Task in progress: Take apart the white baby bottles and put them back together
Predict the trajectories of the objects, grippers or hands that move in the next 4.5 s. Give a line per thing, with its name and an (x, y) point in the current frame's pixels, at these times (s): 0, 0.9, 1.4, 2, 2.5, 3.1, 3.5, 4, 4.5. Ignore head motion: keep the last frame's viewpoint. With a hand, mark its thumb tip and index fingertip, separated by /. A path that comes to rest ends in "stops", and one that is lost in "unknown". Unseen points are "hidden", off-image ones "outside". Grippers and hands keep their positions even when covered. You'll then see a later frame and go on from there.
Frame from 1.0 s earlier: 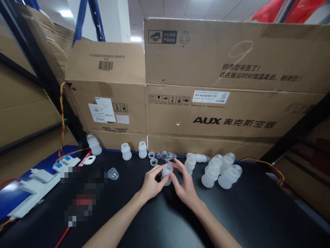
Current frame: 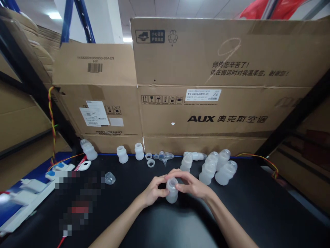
white baby bottle: (172, 192) (163, 188) (161, 176) (162, 176) (160, 182) (159, 171) (161, 170) stops
bottle collar with teat: (172, 183) (168, 171) (172, 166) (172, 169) (172, 181) (161, 162) stops
clear dome cap: (169, 156) (169, 156) (169, 156) (169, 156) (169, 156) (169, 156) (169, 156) (171, 155) (174, 202)
left hand: (172, 193)/(178, 185) (165, 174)/(168, 181) (162, 172)/(165, 174) (161, 171)/(164, 175) (162, 181)/(165, 178) (162, 175)/(159, 165) (164, 176)/(161, 165) stops
right hand: (177, 187)/(166, 180) (172, 170)/(166, 166) (176, 169)/(175, 160) (175, 171)/(180, 179) (170, 177)/(175, 181) (173, 168)/(166, 172) (167, 161)/(168, 154) (171, 157)/(168, 152) (172, 174)/(174, 168)

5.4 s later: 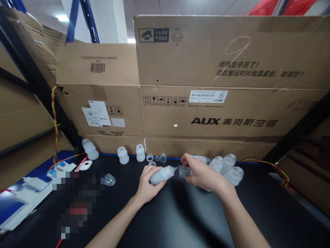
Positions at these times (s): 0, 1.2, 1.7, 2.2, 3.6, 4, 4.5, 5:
white baby bottle: (161, 176) (180, 163) (190, 173) (197, 180) stops
bottle collar with teat: (171, 171) (189, 160) (192, 165) hidden (200, 172) stops
clear dome cap: (184, 172) (195, 158) (193, 162) hidden (201, 169) stops
white screw ring: (152, 164) (152, 164) (155, 168) (157, 171) (157, 166) (155, 169) (157, 167) (160, 171)
clear silicone teat: (165, 164) (165, 164) (165, 164) (165, 164) (159, 170) (157, 171) (158, 169) (155, 170)
left hand: (164, 180)/(163, 169) (160, 175)/(161, 172) (159, 177)/(162, 170) (158, 177)/(162, 172) (157, 168)/(155, 165) (157, 171)/(159, 168) (159, 173)/(160, 164) (146, 162)/(146, 153)
right hand: (190, 179)/(182, 167) (189, 160)/(190, 155) (190, 168)/(187, 161) (187, 167)/(185, 159) (157, 169)/(154, 169) (155, 184)/(149, 172) (157, 172)/(153, 173) (157, 172)/(162, 165)

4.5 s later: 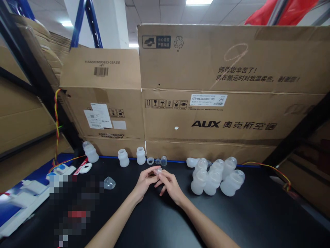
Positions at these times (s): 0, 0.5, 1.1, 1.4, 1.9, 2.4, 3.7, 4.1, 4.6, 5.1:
white baby bottle: (141, 156) (141, 156) (151, 168) (151, 171) (149, 174) (146, 178) (159, 174) stops
white screw ring: (158, 170) (161, 174) (166, 168) (162, 170) (162, 175) (157, 179) (160, 167) (160, 167) (160, 168) (162, 170)
clear silicone teat: (159, 172) (156, 173) (165, 165) (166, 170) (167, 176) hidden (160, 165) (160, 165) hidden hidden
left hand: (160, 176)/(161, 167) (147, 165)/(147, 156) (150, 175)/(148, 168) (151, 174)/(150, 168) (150, 172)/(150, 170) (146, 165)/(146, 182) (162, 181)/(159, 174) (161, 182)/(159, 174) (162, 182)/(160, 174) (164, 184)/(161, 174)
right hand: (158, 175)/(154, 176) (158, 176)/(162, 168) (168, 168)/(168, 166) (162, 174)/(163, 166) (160, 177)/(160, 171) (158, 188)/(154, 180) (166, 159)/(166, 157) (164, 160)/(165, 157) (161, 166)/(160, 159) (164, 170)/(162, 163)

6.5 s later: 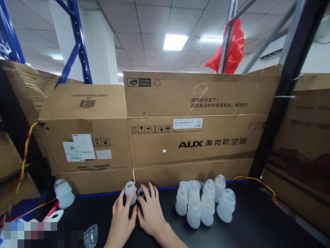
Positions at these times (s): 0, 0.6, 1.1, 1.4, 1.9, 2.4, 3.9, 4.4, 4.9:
white screw ring: (141, 192) (141, 203) (140, 208) (139, 210) (138, 211) (141, 203) (143, 209) (133, 197) (127, 175)
clear silicone teat: (147, 194) (147, 194) (144, 200) (145, 201) (143, 208) (144, 204) (144, 213) (135, 198) (128, 174)
left hand: (132, 205)/(135, 191) (132, 209)/(138, 196) (136, 209)/(140, 203) (136, 210)/(138, 201) (136, 209)/(140, 207) (141, 209)/(141, 196) (145, 216)/(143, 203) (136, 201)/(132, 195) (131, 174)/(129, 170)
right hand: (137, 210)/(136, 201) (142, 209)/(139, 206) (148, 202)/(145, 196) (147, 205)/(145, 194) (145, 210)/(140, 199) (145, 201)/(146, 192) (148, 216)/(142, 189) (148, 203)/(146, 194) (144, 212)/(140, 202)

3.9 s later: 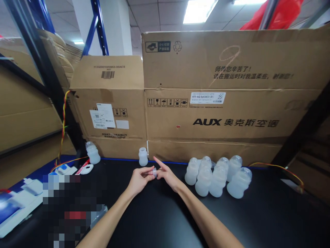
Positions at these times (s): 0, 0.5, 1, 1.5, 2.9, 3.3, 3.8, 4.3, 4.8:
white baby bottle: (143, 157) (143, 157) (143, 157) (154, 165) (152, 164) (152, 168) (160, 166) (155, 172) (152, 174)
white screw ring: (154, 172) (146, 161) (141, 144) (152, 158) (143, 161) (143, 162) (149, 161) (148, 164) (148, 163)
clear silicone teat: (155, 173) (148, 160) (142, 142) hidden hidden hidden hidden (143, 159) (144, 157)
left hand: (156, 177)/(155, 168) (148, 164)/(145, 160) (144, 143)/(142, 141) (154, 158)/(153, 153) (142, 157)/(144, 160) (141, 157)/(144, 160) (147, 159)/(147, 156) (149, 159)/(151, 160) (146, 156)/(148, 161)
right hand: (159, 177)/(153, 157) (158, 168)/(157, 162) (155, 175)/(152, 167) (151, 174)/(157, 159) (155, 168)/(160, 161) (151, 174)/(156, 170) (165, 160)/(160, 177) (151, 177)/(153, 170) (156, 168)/(148, 176)

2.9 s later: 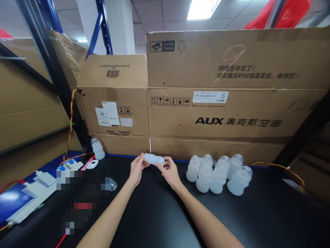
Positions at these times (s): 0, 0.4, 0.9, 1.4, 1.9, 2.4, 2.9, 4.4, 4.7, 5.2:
white baby bottle: (156, 160) (155, 163) (162, 162) (158, 168) (156, 169) (156, 166) (158, 164) (152, 172) (155, 172) (154, 175)
clear dome cap: (110, 184) (110, 184) (110, 184) (110, 184) (110, 184) (110, 184) (145, 175) (134, 164) (137, 162) (157, 166)
white screw ring: (146, 158) (146, 158) (152, 157) (151, 160) (151, 160) (153, 156) (156, 153) (145, 165) (150, 165) (153, 169)
clear silicone teat: hidden hidden hidden (146, 155) (147, 154) (151, 151) (155, 149) hidden hidden hidden
left hand: (145, 154)/(147, 157) (144, 154)/(147, 157) (150, 155)/(150, 153) (152, 155)/(153, 157) (149, 153)/(151, 158) (124, 154)/(123, 158) (148, 165)/(150, 167) (145, 160)/(148, 161) (155, 165)/(155, 163) (161, 173)/(157, 170)
right hand: (158, 165)/(162, 158) (154, 170)/(158, 167) (167, 158)/(163, 173) (154, 173)/(156, 166) (158, 164)/(151, 172) (158, 165)/(152, 169) (160, 163)/(153, 165) (149, 178)/(151, 169) (148, 178)/(149, 173) (161, 206)/(162, 183)

